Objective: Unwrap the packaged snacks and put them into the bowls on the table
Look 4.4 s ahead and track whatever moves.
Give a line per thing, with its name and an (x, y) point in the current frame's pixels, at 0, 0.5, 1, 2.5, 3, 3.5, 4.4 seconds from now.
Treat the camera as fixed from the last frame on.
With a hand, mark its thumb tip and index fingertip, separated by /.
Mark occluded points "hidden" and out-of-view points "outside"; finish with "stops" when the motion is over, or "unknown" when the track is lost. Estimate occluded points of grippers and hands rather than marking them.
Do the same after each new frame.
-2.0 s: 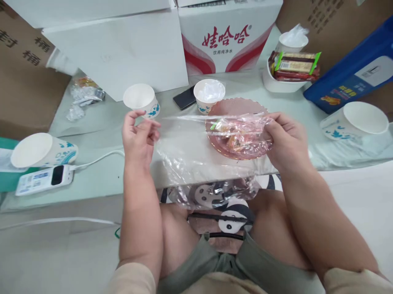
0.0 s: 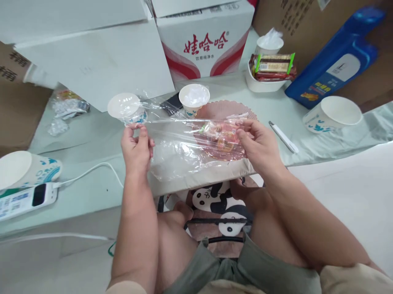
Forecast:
clear plastic wrap sheet: (190, 143) (187, 155) (194, 158) (175, 169) (171, 174) (175, 174) (199, 189)
left hand: (148, 124)/(142, 129) (140, 134)/(147, 143) (148, 151)/(150, 149) (133, 163)/(135, 170) (138, 169)/(135, 178) unknown
right hand: (236, 131)/(233, 127) (232, 136)/(232, 125) (241, 139)/(235, 131) (228, 182)/(221, 186) (208, 187)/(210, 174) (185, 207)/(176, 195) (208, 157)/(201, 150)

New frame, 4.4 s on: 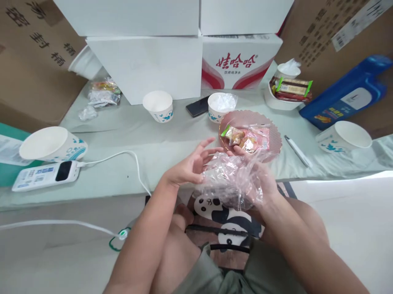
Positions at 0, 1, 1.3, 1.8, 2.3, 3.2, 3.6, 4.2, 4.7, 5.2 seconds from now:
clear plastic wrap sheet: (230, 180) (236, 174) (231, 159) (220, 141) (213, 134) (213, 129) (220, 104) stops
left hand: (209, 185)/(221, 143) (208, 138)/(211, 137) (215, 144)/(210, 128) (214, 144)/(213, 137) (205, 133)/(206, 136) (200, 128)/(197, 123) (209, 127)/(204, 118) (202, 121)/(200, 122) (205, 123)/(203, 125) (231, 143)/(220, 129)
right hand: (240, 153)/(230, 147) (251, 147)/(245, 150) (256, 151)/(243, 149) (228, 132)/(232, 132) (224, 133)/(224, 131) (222, 131)/(222, 134) (227, 107)/(224, 97) (210, 102)/(215, 102) (220, 97)/(216, 92) (280, 140)/(279, 132)

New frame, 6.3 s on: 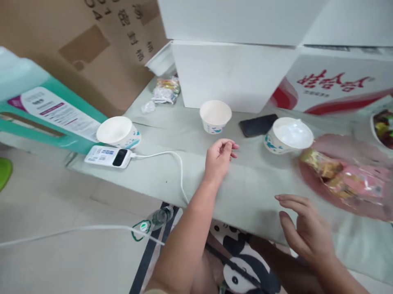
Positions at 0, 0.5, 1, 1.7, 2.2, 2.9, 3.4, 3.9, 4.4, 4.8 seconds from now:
white utility knife: outside outside outside outside outside outside outside outside (326, 227) (309, 215)
bunch of blue-and-white snack packets: (165, 96) (165, 96) (160, 94) (164, 122) (198, 144) (269, 190) (269, 185) (285, 190) (280, 195) (277, 198)
yellow-green wrapped snack bundle: (168, 83) (168, 83) (160, 83) (162, 106) (202, 128) (279, 171) stops
clear plastic wrap sheet: hidden hidden hidden hidden hidden (272, 192) (272, 187) (291, 193) (285, 197) (282, 202)
left hand: (233, 141)/(233, 145) (173, 135)/(171, 129) (172, 132)/(174, 127) (160, 134)/(166, 138) (147, 142)/(170, 156) (273, 191)/(262, 181) (278, 195)/(262, 172) (297, 190)/(279, 170) (283, 191)/(271, 179) (283, 195)/(270, 184)
right hand: (282, 207)/(278, 204) (158, 109)/(153, 101) (151, 100)/(159, 87) (151, 122)/(162, 108) unknown

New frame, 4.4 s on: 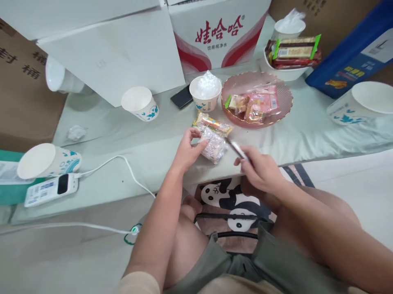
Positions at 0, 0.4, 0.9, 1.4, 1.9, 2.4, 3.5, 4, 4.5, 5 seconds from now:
white utility knife: (238, 150) (226, 148) (230, 153) (224, 165) (268, 149) (298, 147) stops
bunch of blue-and-white snack packets: (212, 145) (211, 149) (205, 154) (210, 162) (203, 154) (208, 155) (214, 157) (215, 154) (226, 151) (222, 154)
clear plastic wrap sheet: (212, 145) (211, 149) (205, 154) (210, 162) (203, 154) (209, 153) (206, 151) (206, 150) (220, 152) (215, 154)
left hand: (208, 141)/(199, 137) (207, 144)/(200, 141) (205, 144)/(196, 144) (211, 153)/(202, 154) (201, 143)/(200, 140) (209, 157)/(207, 151) (186, 142)/(182, 145) (191, 142)/(188, 147) (180, 143)/(179, 142) (199, 152)/(200, 150)
right hand: (244, 160)/(239, 153) (232, 156)/(225, 150) (230, 158)/(223, 152) (226, 166)/(223, 164) (271, 149)/(271, 149) (222, 165)/(215, 154) (222, 156)/(219, 148) (234, 145)/(229, 145) (259, 141)/(251, 144) (235, 156)/(228, 142)

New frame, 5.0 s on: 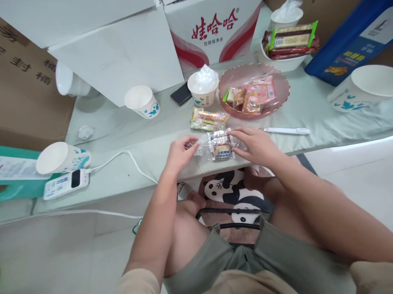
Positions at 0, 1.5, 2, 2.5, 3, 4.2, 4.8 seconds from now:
bunch of blue-and-white snack packets: (220, 145) (215, 141) (215, 150) (216, 152) (216, 152) (222, 149) (222, 145)
clear plastic wrap sheet: (214, 146) (216, 144) (213, 151) (221, 148) (220, 159) (203, 164) (202, 160)
left hand: (198, 145)/(199, 143) (193, 142)/(195, 143) (201, 168)/(200, 169) (194, 173)/(191, 175) (204, 192)/(206, 191) (189, 127)/(188, 135) (186, 127)/(192, 134)
right hand: (233, 146)/(226, 134) (244, 140)/(241, 144) (241, 163)/(246, 163) (255, 136)/(255, 134) (239, 172)/(238, 178) (217, 159)/(213, 133) (222, 158)/(216, 133)

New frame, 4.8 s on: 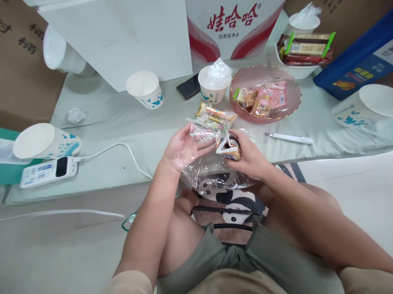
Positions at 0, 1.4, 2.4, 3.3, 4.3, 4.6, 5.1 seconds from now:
bunch of blue-and-white snack packets: (228, 145) (226, 153) hidden (258, 96) stops
clear plastic wrap sheet: (209, 159) (202, 155) (216, 151) (211, 159) (224, 169) (214, 176) (221, 159)
left hand: (196, 122)/(200, 131) (184, 145)/(193, 123) (185, 130)/(185, 120) (185, 134)/(189, 122) (204, 147)/(203, 144) (217, 148)/(213, 150) (200, 132)/(194, 135)
right hand: (227, 159)/(224, 132) (221, 166)/(218, 157) unknown

